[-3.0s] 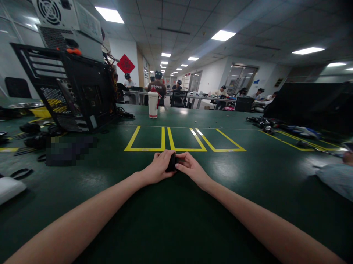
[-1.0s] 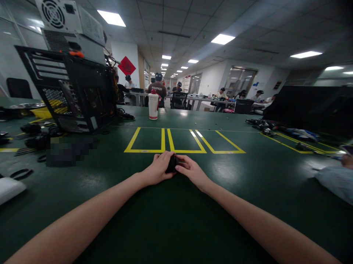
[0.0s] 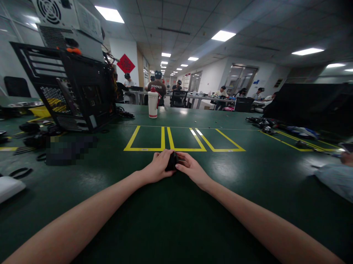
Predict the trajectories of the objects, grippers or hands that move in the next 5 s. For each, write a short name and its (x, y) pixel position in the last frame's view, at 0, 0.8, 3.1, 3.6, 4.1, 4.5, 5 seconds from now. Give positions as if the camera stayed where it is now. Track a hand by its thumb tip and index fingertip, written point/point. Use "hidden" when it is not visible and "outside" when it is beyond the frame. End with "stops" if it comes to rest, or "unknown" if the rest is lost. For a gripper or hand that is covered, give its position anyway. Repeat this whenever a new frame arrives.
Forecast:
black computer mouse: hidden hidden hidden hidden (78, 200) (167, 152) (170, 158)
right hand: (178, 166)/(176, 155) (178, 169)/(177, 158) (193, 176)/(189, 172) (189, 183)/(185, 180) (179, 172)/(176, 171) (176, 149)/(175, 149) (174, 158)/(173, 152)

